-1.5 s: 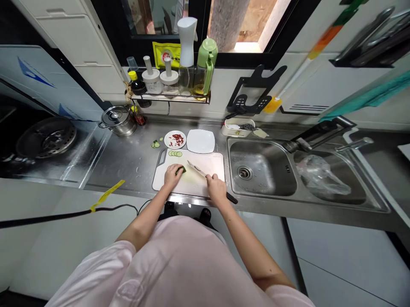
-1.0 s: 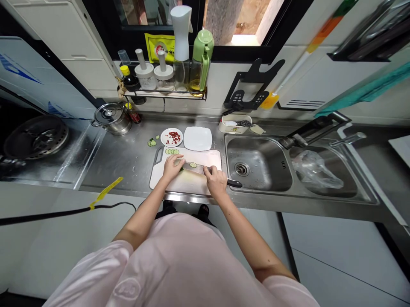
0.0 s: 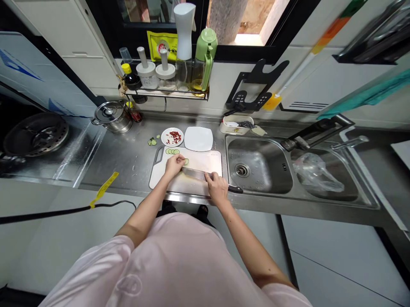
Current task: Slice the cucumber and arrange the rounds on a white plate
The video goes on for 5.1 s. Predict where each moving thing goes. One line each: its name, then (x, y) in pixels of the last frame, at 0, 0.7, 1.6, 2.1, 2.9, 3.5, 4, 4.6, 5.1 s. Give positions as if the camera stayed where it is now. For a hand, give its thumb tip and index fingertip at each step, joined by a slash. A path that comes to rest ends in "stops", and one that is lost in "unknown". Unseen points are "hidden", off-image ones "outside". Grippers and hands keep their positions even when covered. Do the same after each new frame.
kitchen knife with black handle: (206, 177) (206, 179) (207, 178) (208, 176) (202, 161) (188, 166) (185, 168) (185, 169) (189, 177)
thin cucumber round: (186, 161) (179, 152) stops
left hand: (184, 162)/(184, 160) (176, 152)/(177, 150) (178, 151)/(179, 152) (180, 152)/(179, 152) (172, 163)/(173, 163) (178, 168)/(179, 167) stops
right hand: (209, 180)/(206, 174) (211, 185)/(207, 177) (212, 184)/(208, 177) (212, 182)/(209, 175) (203, 167)/(200, 167) (191, 171)/(190, 173) (189, 174)/(189, 175) (189, 175)/(189, 175) (195, 184)/(192, 182)

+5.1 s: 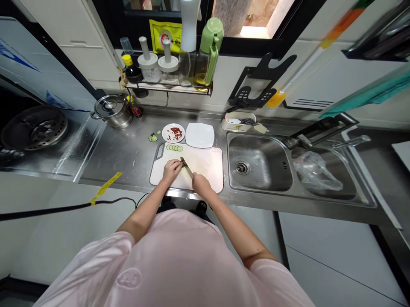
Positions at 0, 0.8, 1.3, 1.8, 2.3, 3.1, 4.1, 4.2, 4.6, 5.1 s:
kitchen knife with black handle: (190, 173) (186, 168) (185, 165) (185, 166) (188, 171) (184, 165) (186, 168) (185, 168) (184, 166) (188, 172)
right hand: (196, 180)/(193, 179) (192, 175)/(189, 174) (191, 174)/(188, 172) (191, 175)/(188, 173) (194, 178)/(191, 177) (191, 174)/(187, 172) (191, 176)/(189, 175) (191, 175)/(188, 174) (191, 176)/(188, 174) (194, 180)/(191, 178)

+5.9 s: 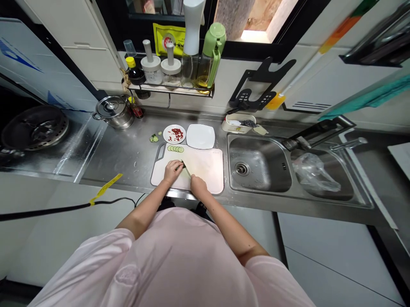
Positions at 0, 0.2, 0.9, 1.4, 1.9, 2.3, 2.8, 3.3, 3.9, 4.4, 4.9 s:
kitchen knife with black handle: (190, 174) (190, 174) (186, 167) (189, 173) (191, 177) (192, 178) (199, 177) (210, 177) stops
thin cucumber round: hidden hidden hidden hidden hidden hidden hidden (193, 169) (193, 171) (181, 151) (183, 150)
left hand: (182, 166)/(184, 165) (182, 166)/(184, 165) (182, 166)/(183, 164) (182, 166)/(180, 162) (182, 166)/(180, 161) (180, 164)/(179, 160) (171, 160)/(173, 157) (187, 166)/(186, 161) (194, 174)/(195, 169) (179, 152)/(178, 150) (179, 149)/(181, 147)
right hand: (195, 182)/(192, 180) (195, 182)/(192, 181) (191, 176)/(188, 174) (195, 182)/(192, 180) (196, 186)/(194, 184) (198, 189)/(195, 186) (204, 184)/(202, 183) (212, 180)/(208, 171) (211, 179)/(208, 172) (212, 181)/(210, 178) (213, 180)/(211, 177)

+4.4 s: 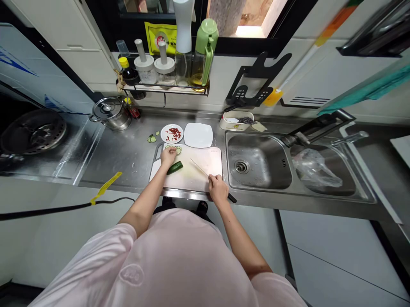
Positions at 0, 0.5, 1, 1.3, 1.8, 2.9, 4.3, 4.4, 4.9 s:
kitchen knife with black handle: (207, 175) (207, 175) (207, 174) (207, 174) (207, 171) (189, 170) (189, 174) (188, 173) (186, 169)
left hand: (176, 152)/(176, 150) (177, 149)/(179, 147) (181, 149)/(181, 148) (182, 150)/(181, 148) (180, 147)/(178, 144) (179, 165)/(180, 163) stops
right hand: (210, 180)/(209, 177) (211, 179)/(209, 176) (210, 179)/(209, 176) (210, 179)/(209, 176) (209, 176)/(208, 173) (192, 173)/(192, 173) (194, 180)/(192, 179) (194, 179)/(192, 178) (191, 176)/(189, 175)

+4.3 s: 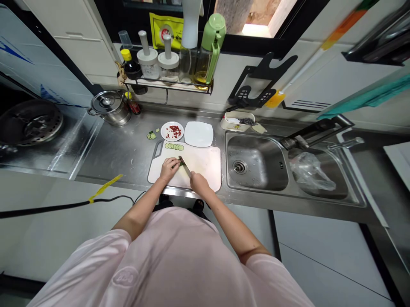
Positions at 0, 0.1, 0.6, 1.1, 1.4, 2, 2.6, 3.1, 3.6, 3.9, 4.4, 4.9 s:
kitchen knife with black handle: (188, 172) (188, 171) (185, 167) (183, 163) (182, 162) (186, 170) (183, 165) (185, 168) (182, 164) (184, 168) (185, 168) (182, 165)
right hand: (193, 178)/(191, 178) (193, 178)/(191, 177) (191, 174)/(189, 173) (189, 171)/(186, 169) (187, 168)/(184, 166) (192, 177)/(189, 175) (190, 173)/(186, 172) (191, 176)/(188, 175) (187, 170)/(185, 169) (191, 176)/(188, 175) (191, 177)/(188, 175) (189, 173)/(186, 171)

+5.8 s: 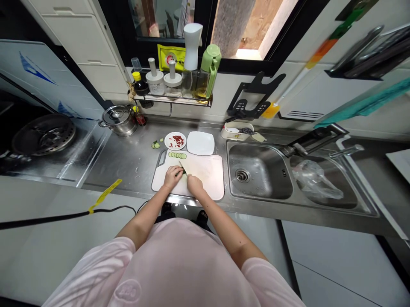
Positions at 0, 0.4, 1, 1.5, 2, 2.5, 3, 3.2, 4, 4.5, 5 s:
kitchen knife with black handle: (185, 173) (186, 174) (191, 182) (192, 183) (199, 183) (205, 180) (206, 178) (206, 179) (210, 181) stops
thin cucumber round: hidden hidden hidden hidden hidden (191, 169) (191, 168) (191, 170) (186, 157) stops
left hand: (182, 172)/(184, 170) (182, 172)/(184, 171) (182, 172)/(184, 170) (182, 172)/(184, 170) (182, 172)/(184, 170) (180, 167)/(181, 165) (190, 169)/(190, 165) (191, 170)/(191, 167) (185, 156)/(185, 154) stops
right hand: (192, 181)/(189, 180) (193, 182)/(189, 180) (197, 190)/(194, 189) (198, 194)/(195, 191) (204, 189)/(202, 188) (208, 183)/(206, 176) (209, 181)/(206, 175) (208, 182)/(206, 176) (213, 186)/(211, 180) stops

